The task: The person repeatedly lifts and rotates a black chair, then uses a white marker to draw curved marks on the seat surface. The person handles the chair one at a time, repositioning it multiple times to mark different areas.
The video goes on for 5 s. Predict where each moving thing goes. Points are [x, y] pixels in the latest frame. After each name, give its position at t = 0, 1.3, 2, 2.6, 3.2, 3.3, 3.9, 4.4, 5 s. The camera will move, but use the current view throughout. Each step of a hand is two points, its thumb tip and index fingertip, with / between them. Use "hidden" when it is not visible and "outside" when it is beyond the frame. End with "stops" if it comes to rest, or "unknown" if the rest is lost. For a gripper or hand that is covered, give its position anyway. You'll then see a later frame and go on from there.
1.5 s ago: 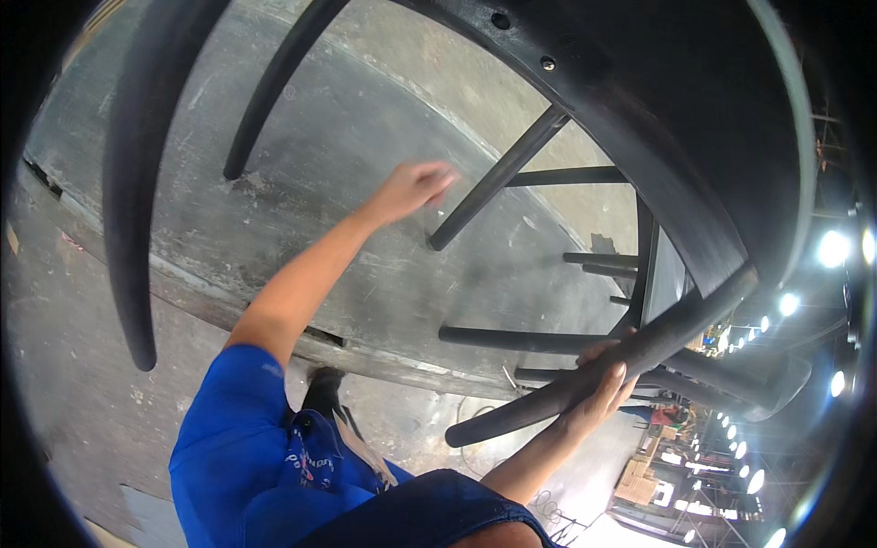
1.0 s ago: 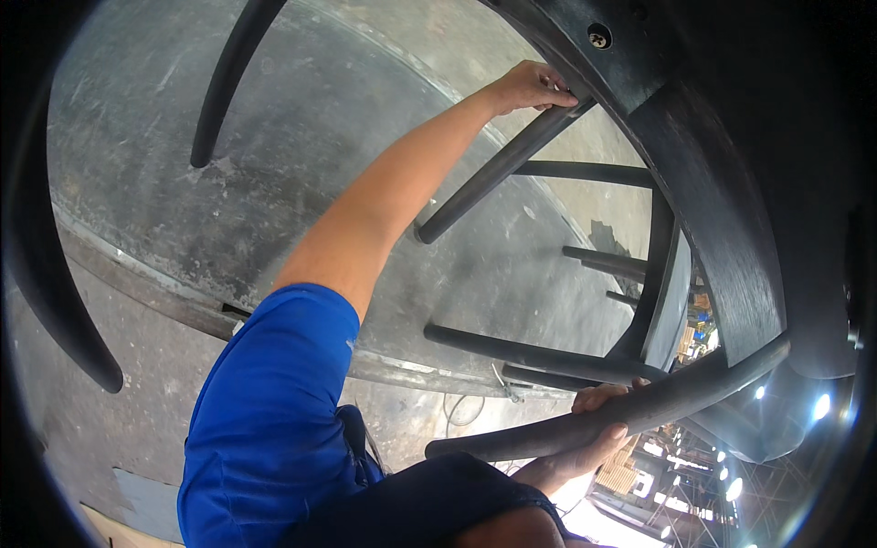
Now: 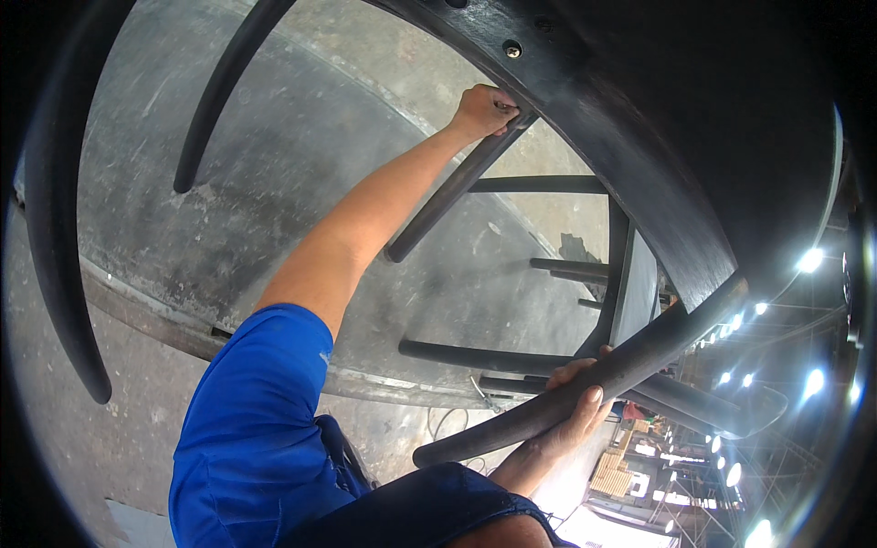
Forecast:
black chair with chalk marks: [685, 123] [704, 245] [612, 480] [458, 506] [521, 469] [547, 402] outside hidden outside
white chalk: [507, 110] [232, 381] [110, 407] hidden hidden hidden hidden hidden hidden
left hand: [516, 113]/[514, 109] [237, 389]/[238, 369] [110, 419]/[111, 387] unknown
right hand: [599, 389]/[605, 348] [568, 353]/[571, 317] [597, 404]/[621, 368] [491, 457]/[530, 439] [551, 442]/[580, 418] [569, 427]/[589, 398] [585, 406]/[600, 370] [592, 439]/[583, 374] [502, 426]/[465, 395]

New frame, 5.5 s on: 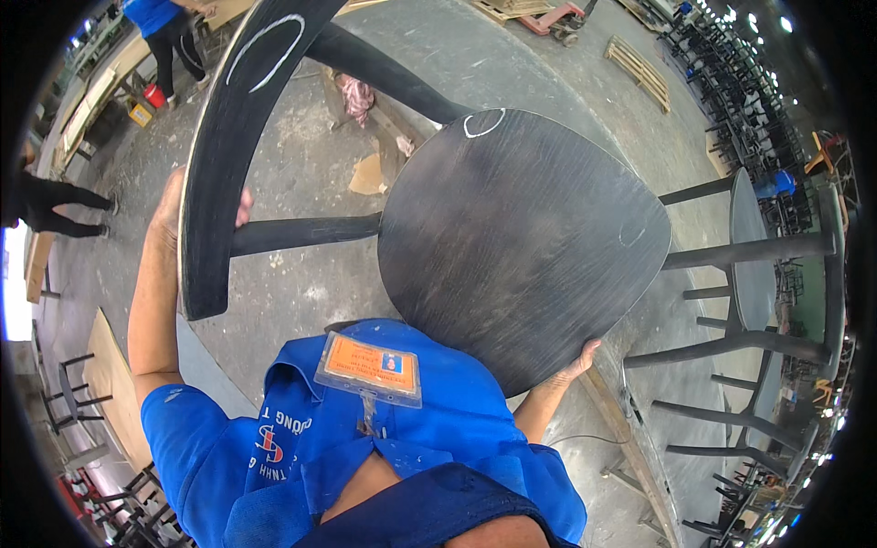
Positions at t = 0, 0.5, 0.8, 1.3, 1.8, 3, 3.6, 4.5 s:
black chair with chalk marks: [525, 247] [352, 333] [248, 313] [196, 332] [233, 371] [239, 366] stops
white chalk: hidden hidden hidden hidden hidden [286, 381] [426, 348] [548, 403]
left hand: [215, 157]/[241, 168] [149, 386]/[162, 378] [156, 434]/[162, 423] [181, 494]/[184, 482] [232, 491]/[234, 484] [282, 384]/[296, 387] [425, 346]/[428, 357] [546, 343]/[540, 345]
right hand: [598, 340]/[582, 311] [479, 398]/[503, 347] [320, 320]/[337, 260] [199, 267]/[202, 245] [235, 323]/[240, 313] [290, 385]/[291, 382] [426, 355]/[422, 347] [549, 405]/[547, 400]

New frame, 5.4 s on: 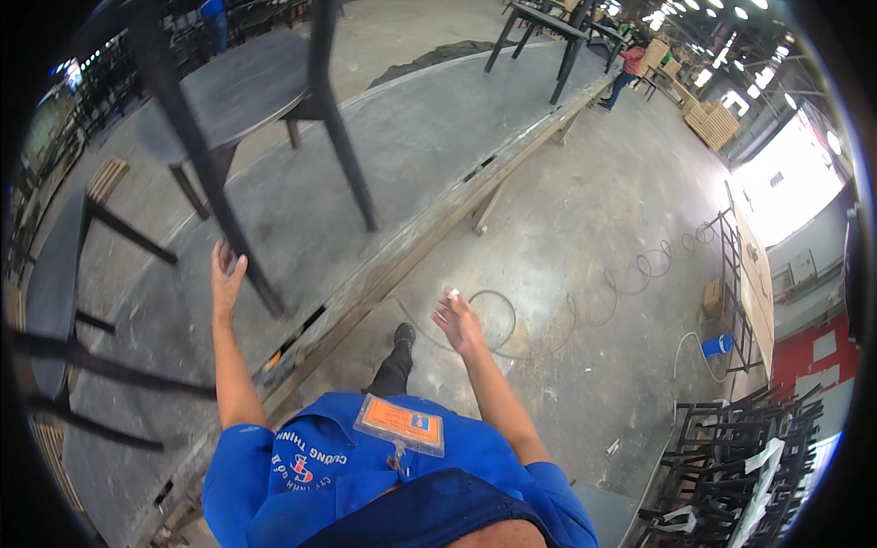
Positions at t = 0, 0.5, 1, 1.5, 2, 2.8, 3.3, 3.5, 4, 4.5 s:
black chair: [226, 96] [262, 67] [408, 30] [504, 15] [505, 18] [494, 12] stops
white chalk: [454, 293] [365, 127] [463, 106] [540, 78] hidden hidden [505, 253] [545, 278] hidden hidden
air blow gun with hose: [271, 363] [271, 363] [271, 363] [271, 363] [271, 363] [271, 363] [269, 381] [249, 380] [232, 402] outside
left hand: [244, 258]/[223, 244] [276, 223]/[273, 233] [401, 189]/[396, 196] [499, 83]/[492, 86] [507, 83]/[496, 83] [340, 350]/[340, 376] [282, 370]/[283, 387] [257, 368]/[260, 375] [257, 388]/[243, 409] outside
right hand: [452, 296]/[447, 293] [366, 126]/[360, 134] [466, 106]/[460, 111] [540, 78]/[536, 80] [556, 139]/[550, 142] [516, 191]/[514, 197] [505, 253]/[504, 258] [543, 278]/[541, 283] [542, 306]/[541, 310] [487, 331]/[489, 335]

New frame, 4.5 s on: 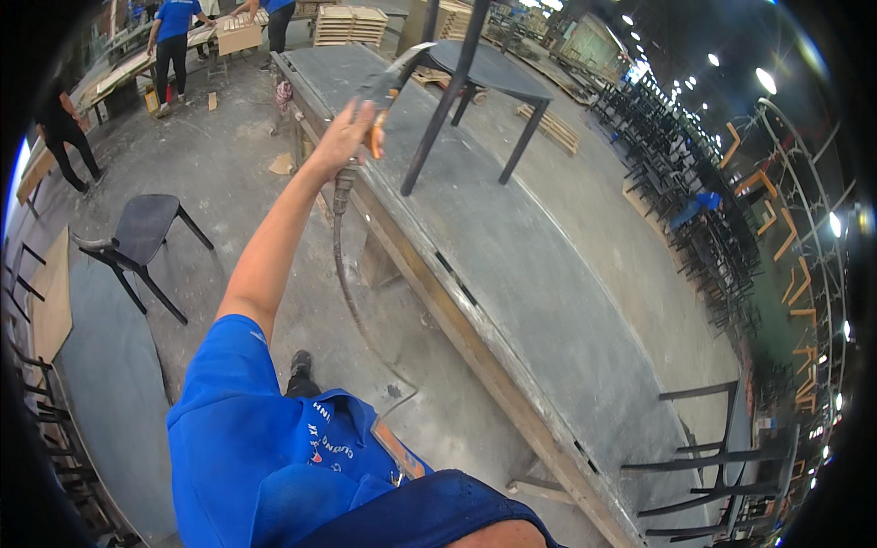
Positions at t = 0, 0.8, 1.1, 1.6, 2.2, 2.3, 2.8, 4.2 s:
black chair: [486, 68] [486, 68] [486, 68] [486, 68] [486, 68] [486, 68] [486, 68] [675, 240]
white chalk: hidden hidden hidden [444, 196] [382, 161] [380, 147] [375, 144] [561, 208]
air blow gun with hose: [373, 107] [352, 101] [318, 125] [338, 124] [344, 129] stops
left hand: [375, 100]/[372, 106] [348, 89]/[343, 100] [327, 129]/[318, 138] [342, 124]/[336, 131] [363, 155]/[370, 153] [371, 143]/[381, 145] [371, 139]/[371, 146] [558, 205]/[557, 216]
right hand: [423, 466]/[417, 468] [435, 326]/[427, 329] [455, 221]/[450, 224] [448, 195]/[444, 196] [382, 158]/[380, 162] [380, 147]/[378, 150] [378, 149]/[388, 147] [624, 361]/[597, 367]

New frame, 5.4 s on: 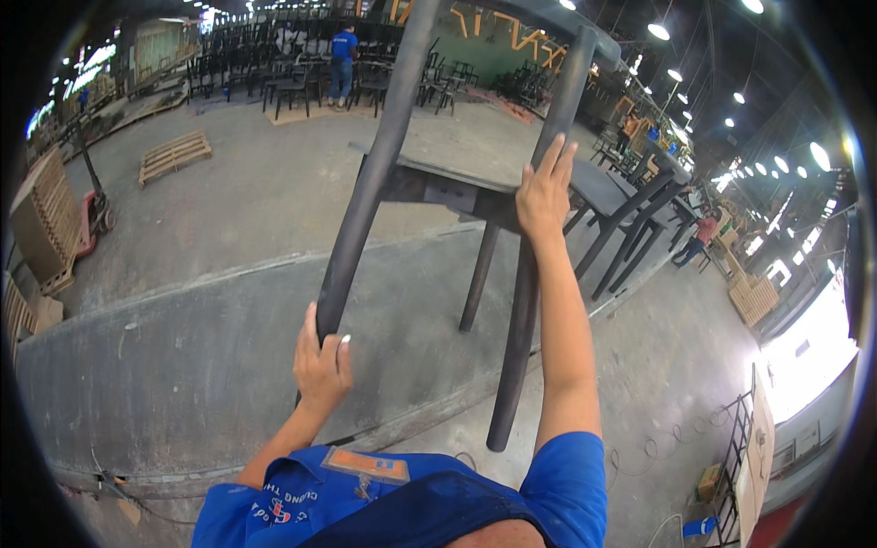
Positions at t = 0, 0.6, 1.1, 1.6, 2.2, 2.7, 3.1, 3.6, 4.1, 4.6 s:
black chair: [452, 164] [436, 183] [432, 179] [427, 187] [433, 196] [450, 195] [456, 193] [453, 183] [460, 191] [404, 209]
white chalk: [345, 338] [341, 361] [342, 361] [341, 344] [336, 328] [328, 327] [329, 296] [319, 306] [303, 358] [322, 419]
left hand: [345, 344]/[339, 343] [341, 366]/[335, 364] [342, 366]/[336, 362] [340, 349]/[334, 348] [337, 333]/[330, 330] [331, 332]/[323, 329] [329, 304]/[321, 299] [319, 310]/[310, 312] [304, 365]/[294, 363] [321, 427]/[314, 422]
right hand: [530, 166]/[561, 138] [487, 21]/outside [539, 54]/[569, 6] [527, 167]/[563, 148] [501, 279]/[533, 249] [490, 303]/[530, 270] [479, 355]/[522, 320] [476, 358]/[511, 318] [469, 385]/[507, 340] [498, 376]/[525, 338]

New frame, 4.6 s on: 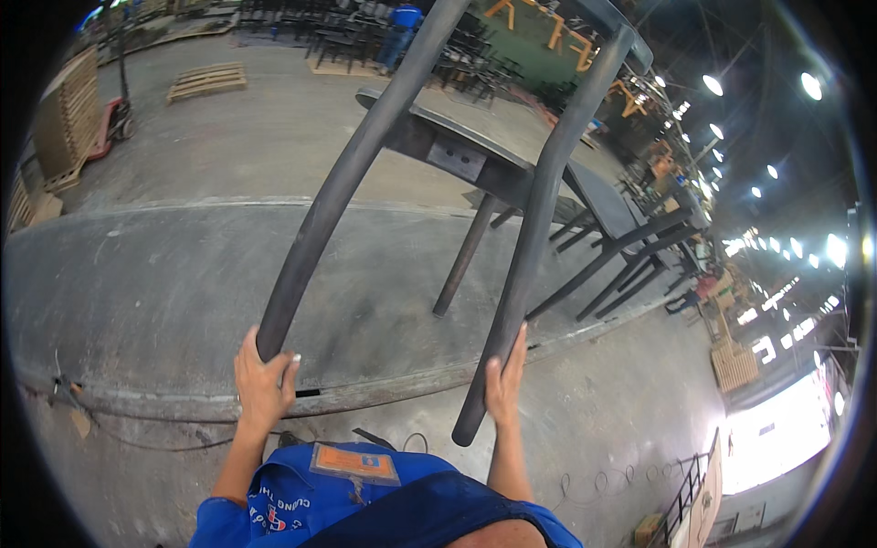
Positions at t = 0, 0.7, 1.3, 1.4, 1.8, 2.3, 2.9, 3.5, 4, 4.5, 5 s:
black chair: [452, 144] [420, 156] [427, 129] [433, 127] [436, 153] [443, 198] [461, 166] [417, 141] [435, 156] [399, 163] [388, 173]
white chalk: [296, 358] [291, 391] [289, 353] [290, 342] [289, 305] [279, 287] [266, 309] [225, 316] [328, 346] [235, 364] [166, 344]
left hand: [293, 366]/[287, 358] [288, 397]/[285, 387] [286, 360]/[282, 352] [286, 349]/[282, 340] [287, 309]/[281, 301] [277, 292]/[270, 284] [264, 315]/[257, 306] [225, 317]/[220, 310] [324, 352]/[328, 350] [238, 371]/[239, 367] [167, 349]/[180, 350]
right hand: [489, 354]/[524, 322] [643, 47]/[673, 73] [501, 272]/[536, 258] [476, 334]/[499, 324] [470, 389]/[467, 376] [491, 322]/[474, 311] [452, 371]/[451, 354] [364, 409]/[373, 397] [316, 418]/[329, 374] [417, 319]/[418, 303] [474, 302]/[446, 296]

